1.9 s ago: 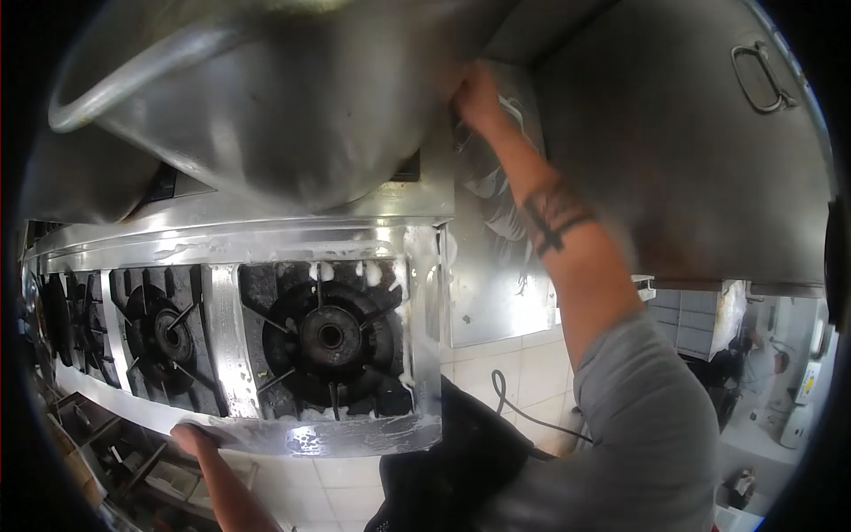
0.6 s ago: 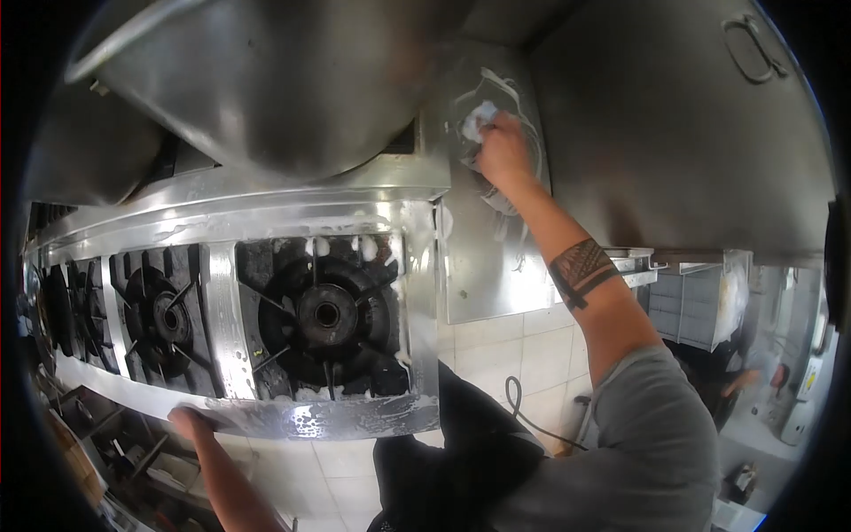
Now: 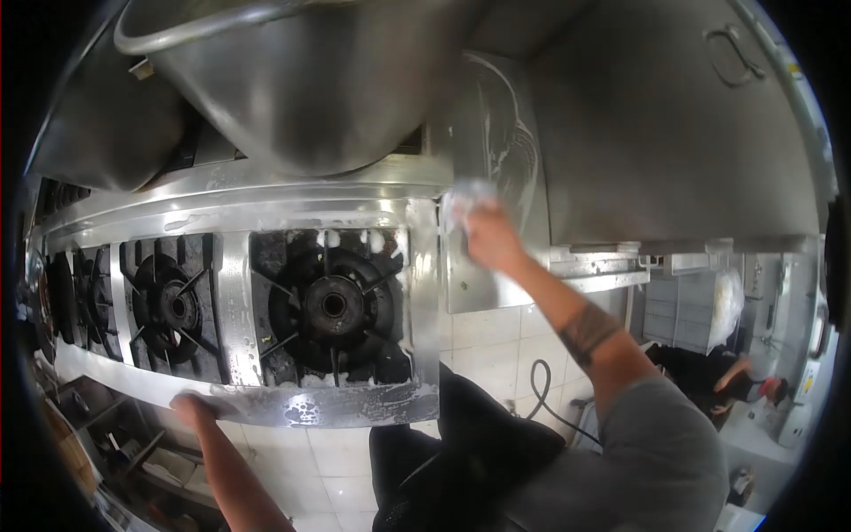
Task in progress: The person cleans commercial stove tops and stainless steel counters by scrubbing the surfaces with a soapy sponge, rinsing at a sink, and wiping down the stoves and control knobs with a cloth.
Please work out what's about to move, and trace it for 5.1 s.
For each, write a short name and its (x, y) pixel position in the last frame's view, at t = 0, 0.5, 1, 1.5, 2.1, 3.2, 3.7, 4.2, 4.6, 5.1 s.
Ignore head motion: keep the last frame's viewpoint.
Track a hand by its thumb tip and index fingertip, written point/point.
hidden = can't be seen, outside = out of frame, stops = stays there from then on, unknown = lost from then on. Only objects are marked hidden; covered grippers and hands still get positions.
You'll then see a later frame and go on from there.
soapy green scouring sponge: (468, 199) (522, 284) (498, 278) (556, 446) (436, 531) (594, 318) (622, 279) (615, 283) (609, 284) (630, 279)
left hand: (176, 394)/(181, 395) (185, 390)/(190, 389) (254, 420)/(262, 429) (408, 428)/(400, 428) (419, 459)/(413, 451) (336, 501)/(330, 503) (426, 504)/(418, 501) (439, 478)/(431, 476) (425, 485)/(420, 482) (436, 475)/(429, 474)
right hand: (476, 225)/(457, 211) (509, 307)/(499, 286) (497, 300)/(493, 281) (553, 444)/(554, 447) outside (590, 335)/(592, 324) (615, 292)/(620, 281) (609, 299)/(615, 286) (606, 301)/(608, 287) (617, 296)/(623, 282)

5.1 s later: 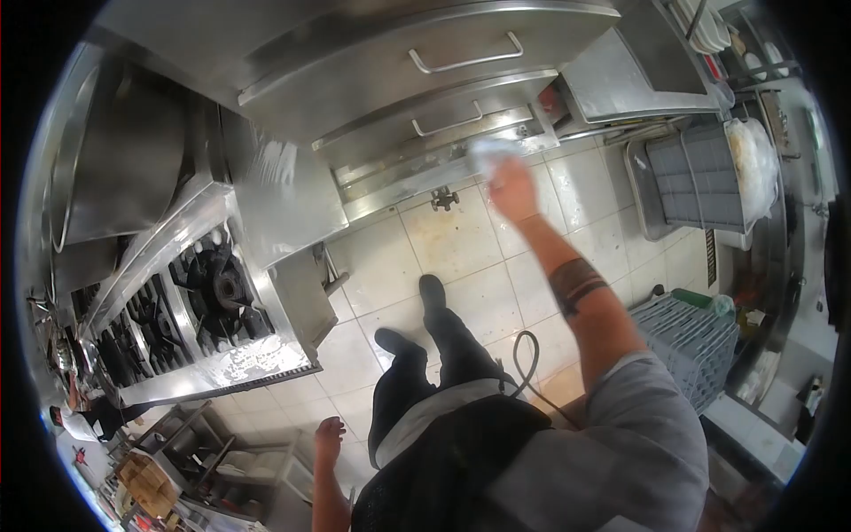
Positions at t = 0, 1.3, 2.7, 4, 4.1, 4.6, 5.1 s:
soapy green scouring sponge: (493, 154) (441, 141) (412, 149) (509, 122) (453, 139) (492, 128) (495, 124)
left hand: (338, 422)/(341, 421) (344, 435)/(347, 434) (353, 446)/(357, 444) (358, 440)/(362, 438) (363, 443)/(367, 441) (345, 428)/(349, 426) (348, 429)/(352, 426)
right hand: (482, 183)/(479, 162) (456, 159)/(451, 142) (419, 170)/(409, 154) (487, 144)/(491, 132) (440, 167)/(446, 159) (476, 155)/(470, 133) (488, 145)/(482, 127)

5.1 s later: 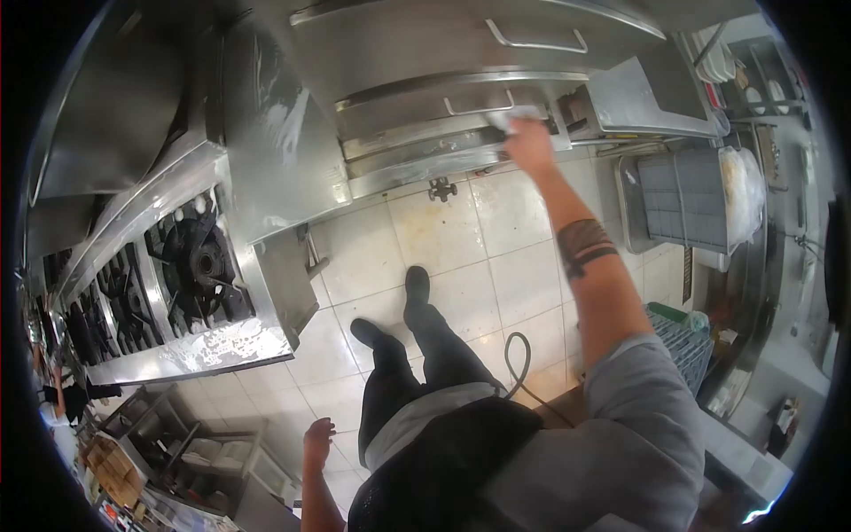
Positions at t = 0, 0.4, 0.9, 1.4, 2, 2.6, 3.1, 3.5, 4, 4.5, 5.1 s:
soapy green scouring sponge: (515, 118) (537, 119) (475, 126) (313, 189) (281, 108) (306, 136) (268, 135) (215, 168) (266, 330) (295, 331) (398, 358)
left hand: (328, 424)/(332, 421) (337, 431)/(341, 429) (325, 419)/(330, 416) (324, 436)/(326, 432) (294, 441)/(300, 440) (277, 435)/(285, 433) (289, 444)/(296, 443) (286, 440)/(294, 438) (316, 457)/(323, 454) (348, 491)/(354, 489) (357, 468)/(364, 467)
right hand: (505, 138)/(500, 119) (516, 138)/(514, 125) (470, 145)/(466, 131) (330, 202)/(308, 192) (281, 135)/(275, 116) (300, 169)/(304, 153) (273, 174)/(260, 159) (222, 197)/(215, 192) (269, 342)/(258, 339) (295, 344)/(288, 336) (396, 363)/(385, 352)

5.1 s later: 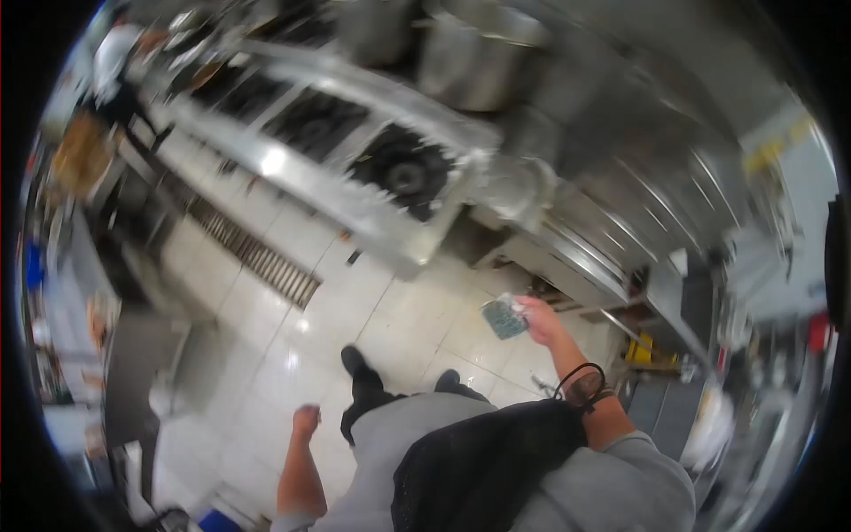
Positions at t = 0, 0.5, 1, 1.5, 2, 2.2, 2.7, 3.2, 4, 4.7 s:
soapy green scouring sponge: (504, 315) (610, 362) (700, 325) (720, 301) (723, 271) (723, 271) (723, 271) (723, 271) hidden hidden
chrome faucet handle: hidden (702, 247) (702, 247) (702, 247) (702, 247) (706, 248) (737, 257) stops
left hand: (316, 406)/(319, 412) (427, 380)/(426, 377) (511, 356)/(505, 356) (597, 311)/(591, 315) (638, 368)/(634, 372) (647, 373)/(643, 377) (640, 407)/(634, 410) (646, 420)/(640, 424) (653, 425)/(643, 432) (653, 417)/(643, 424)
right hand: (515, 307)/(508, 301) (625, 362)/(620, 356) (706, 326)/(705, 320) (726, 304)/(725, 302) (716, 251)/(717, 249) (700, 257)/(702, 253) (704, 261)/(701, 260) (700, 254)/(699, 254) (690, 244)/(689, 241) (692, 250)/(690, 251)

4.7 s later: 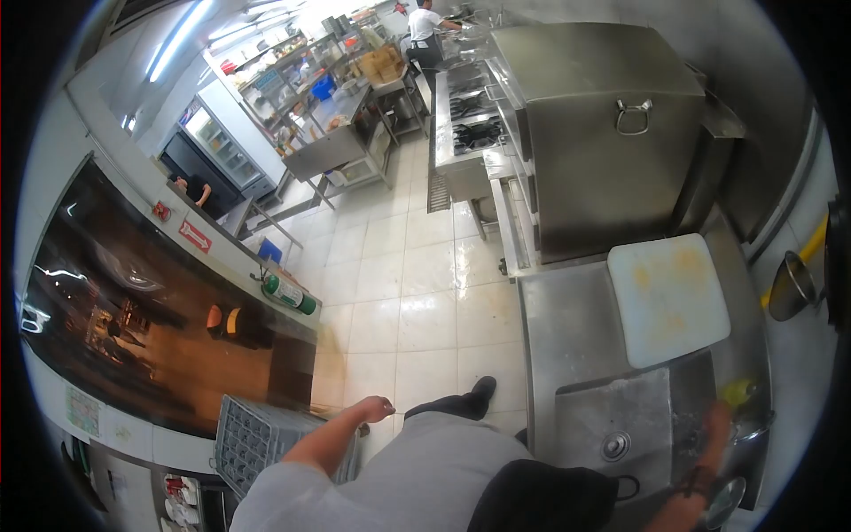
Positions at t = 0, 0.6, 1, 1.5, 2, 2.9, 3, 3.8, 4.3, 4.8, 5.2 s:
orange cloth: hidden hidden hidden (335, 123) (335, 123) (335, 123) (335, 123) (335, 123) (337, 121) (336, 100) (382, 112)
left hand: (394, 410)/(389, 409) (395, 417)/(389, 415) (397, 401)/(391, 399) (412, 387)/(409, 387) (355, 380)/(355, 387) (308, 324)/(312, 329) (319, 321)/(321, 327) (309, 177)/(310, 181) (328, 120)/(328, 119) (333, 89)/(335, 88) (361, 107)/(363, 106)
right hand: (713, 403)/(710, 406) (706, 430)/(710, 425) (745, 434)/(744, 433) (679, 424)/(677, 425) (483, 311)/(489, 316) (394, 161)/(399, 164) (381, 150)/(385, 153) (415, 171)/(418, 171) (389, 126)/(392, 129) (368, 134)/(370, 138) (371, 114)/(373, 119)

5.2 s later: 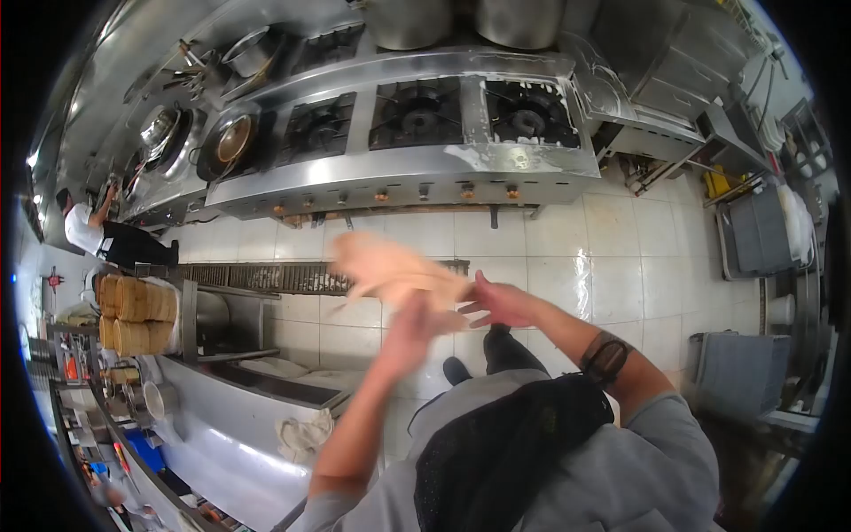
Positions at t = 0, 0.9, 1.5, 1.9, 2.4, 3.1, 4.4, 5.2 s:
orange cloth: (396, 275) (414, 170) (538, 162) (618, 212) (550, 155) (536, 182) (533, 211) (566, 180)
left hand: (433, 315)/(428, 309) (385, 157)/(380, 149) (376, 137)/(367, 144) stops
right hand: (476, 277)/(458, 289) (407, 173)/(418, 149) (533, 162)/(533, 143) (624, 196)/(627, 199) (553, 155)/(555, 143) (533, 180)/(534, 180) (540, 207)/(539, 207) (559, 172)/(575, 166)

